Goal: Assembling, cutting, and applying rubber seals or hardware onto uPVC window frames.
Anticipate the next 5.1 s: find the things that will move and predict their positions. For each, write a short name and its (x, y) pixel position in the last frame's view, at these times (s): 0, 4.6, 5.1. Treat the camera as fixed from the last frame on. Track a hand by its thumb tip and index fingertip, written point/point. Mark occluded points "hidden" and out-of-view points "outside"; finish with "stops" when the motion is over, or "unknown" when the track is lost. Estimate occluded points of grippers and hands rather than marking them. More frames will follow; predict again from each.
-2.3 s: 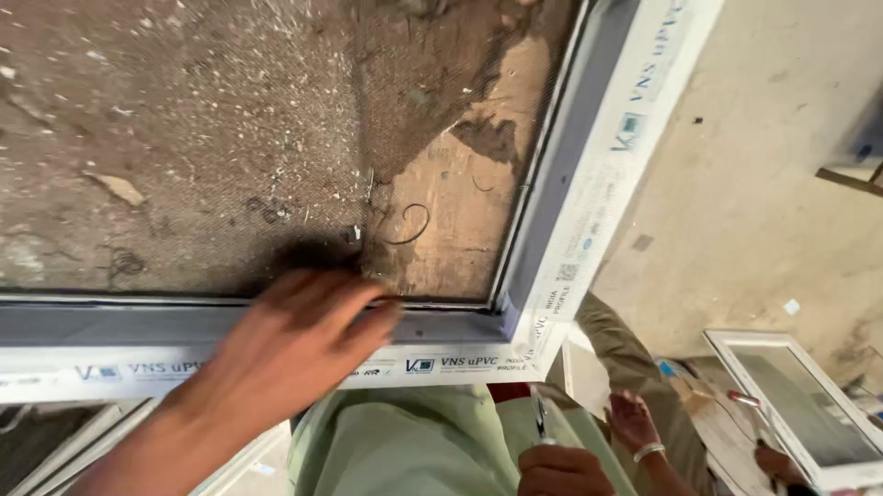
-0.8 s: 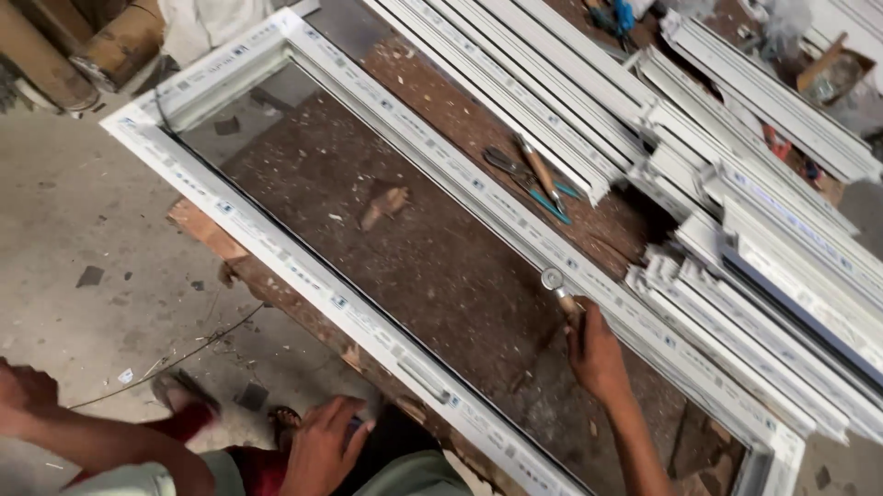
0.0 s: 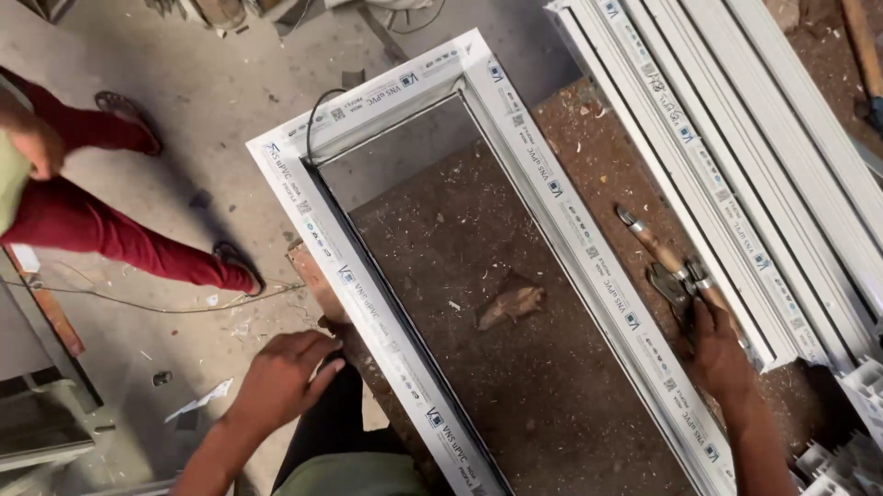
teal-handled snips: (680, 298) hidden (434, 261)
left hand: (338, 364)/(334, 346) (462, 164)/(469, 114) (287, 135)/(325, 130)

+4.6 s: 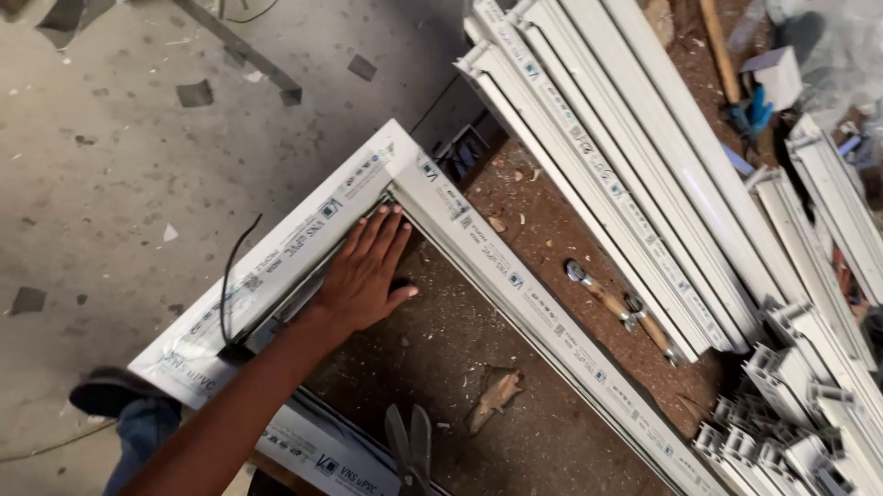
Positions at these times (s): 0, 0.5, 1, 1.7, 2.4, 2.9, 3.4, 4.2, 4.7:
teal-handled snips: hidden (452, 434) (393, 377) (401, 351) (458, 414) outside (558, 482) (598, 372) (622, 318)
black rubber seal offcut: (230, 269) (230, 269) (188, 289) (194, 307) (176, 380) (709, 244) (631, 238) stops
left hand: (415, 291)/(404, 228) (178, 352)/(232, 321) (205, 328)/(206, 321) (211, 325)/(213, 316) (98, 388)/(72, 368) (713, 281)/(710, 269) (431, 316)/(389, 262) (378, 325)/(341, 270) (448, 285)/(428, 227)

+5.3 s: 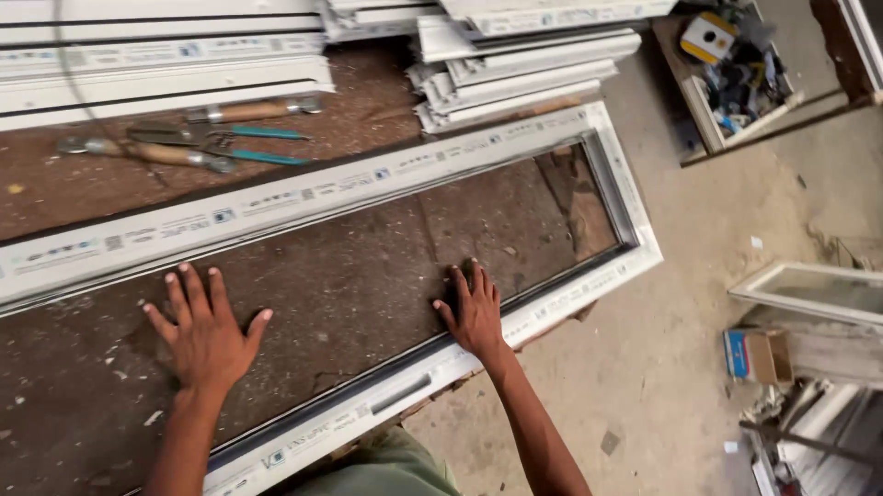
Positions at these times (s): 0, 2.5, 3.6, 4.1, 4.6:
left hand: (266, 309)/(208, 268) (389, 379)/(379, 312) (235, 422)/(213, 360) outside outside

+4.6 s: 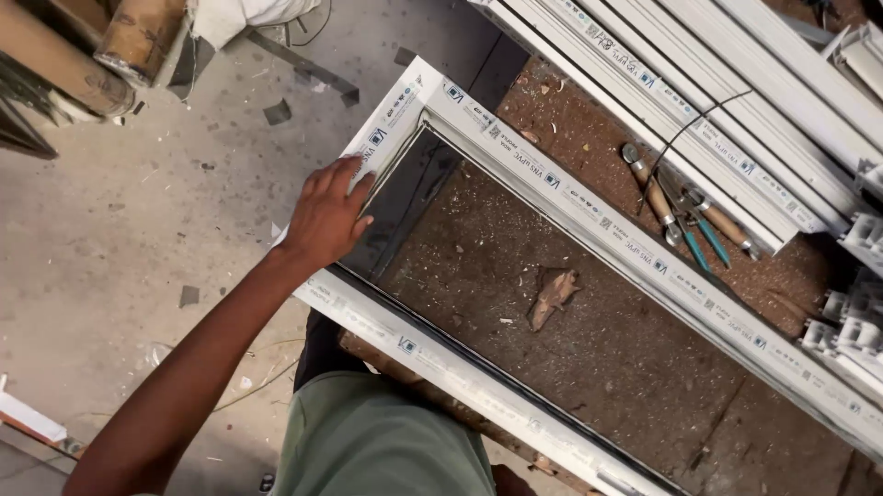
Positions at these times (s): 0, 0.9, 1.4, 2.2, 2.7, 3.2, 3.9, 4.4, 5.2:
white uPVC window frame with mesh: (607, 331) (581, 315) (589, 317) (608, 346) (601, 351) (616, 356) (614, 353) (598, 344) (529, 281)
black rubber seal offcut: hidden hidden hidden hidden (363, 216) (364, 221) (481, 26) (653, 235) (413, 276)
left hand: (369, 222)/(372, 180) (323, 231)/(315, 229) (325, 230)/(318, 228) (323, 232)/(314, 231) (325, 229)/(317, 229) (327, 231)/(320, 229) (317, 230)/(307, 227) (305, 218)/(302, 203) (400, 193)/(396, 190)
right hand: (505, 494)/(501, 479) (340, 245)/(357, 238) (334, 240)/(347, 229) (341, 248)/(343, 240) (348, 240)/(356, 229) (349, 243)/(352, 241) (542, 22)/(543, 30) (751, 359)/(752, 354) (431, 405)/(430, 395)

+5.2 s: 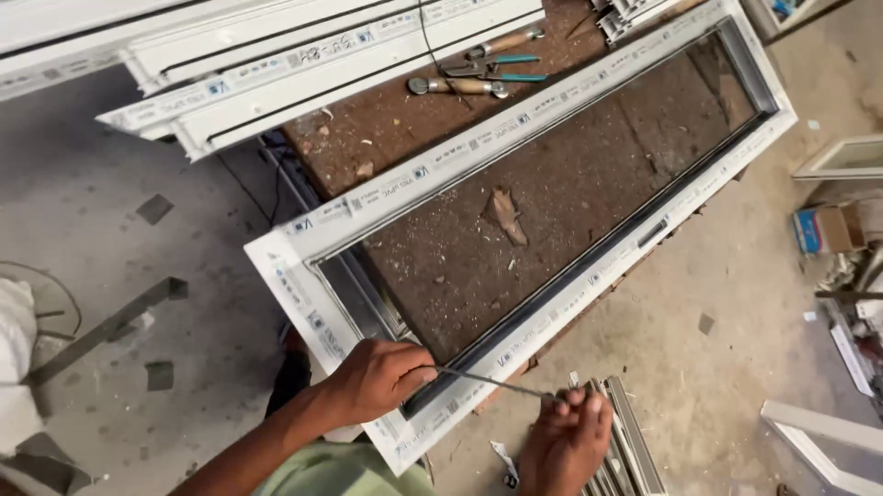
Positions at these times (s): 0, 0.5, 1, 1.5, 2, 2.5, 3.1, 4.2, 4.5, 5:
white uPVC window frame with mesh: (552, 207) (552, 207) (552, 207) (552, 207) (552, 207) (552, 207) (552, 207) (552, 207) (552, 207) (517, 223)
black rubber seal offcut: (426, 39) outside hidden hidden hidden hidden hidden (395, 118) stops
black rubber seal offcut: (497, 382) (472, 404) (449, 425) (411, 337) (392, 337) (381, 331) (378, 337) hidden hidden (491, 391)
left hand: (437, 375)/(426, 373) (457, 88)/(461, 84) (442, 182)/(447, 179) (368, 288)/(368, 283) (363, 292)/(369, 300) (345, 267)/(344, 274) (343, 264)/(332, 267) (360, 130)/(359, 124) (368, 137)/(367, 123) (377, 325)/(418, 294)

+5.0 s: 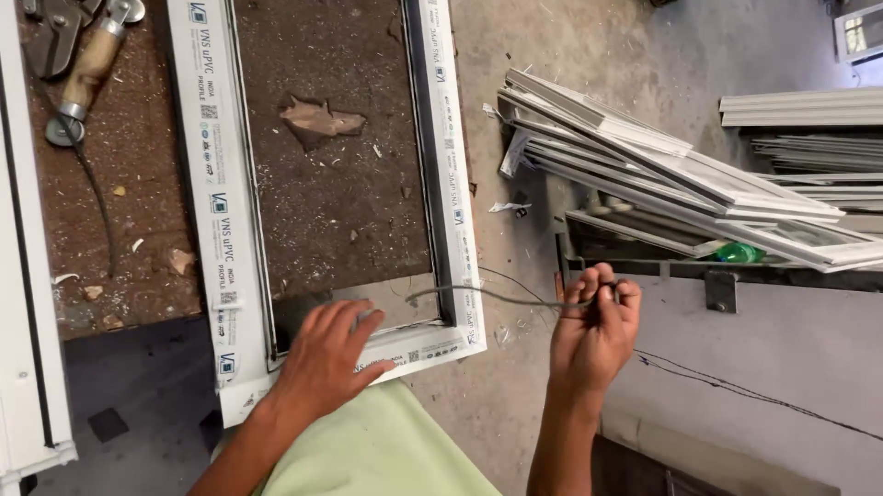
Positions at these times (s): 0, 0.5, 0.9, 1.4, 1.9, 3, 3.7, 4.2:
white uPVC window frame with mesh: (331, 124) (338, 163) (339, 164) (330, 151) (327, 231) (319, 240) (323, 233) (341, 183)
left hand: (384, 366)/(372, 313) (385, 366)/(388, 329) (390, 357)/(392, 327) (379, 288)/(376, 266) (380, 281)/(378, 278) (400, 279)/(395, 278) (399, 274)/(396, 277) (417, 288)/(410, 278)
right hand: (611, 288)/(625, 286) (483, 342)/(503, 311) (442, 349)/(430, 317) (412, 296)/(412, 255) (418, 272)/(419, 269) (426, 286)/(429, 291) (431, 293)/(434, 297) (422, 266)/(418, 259)

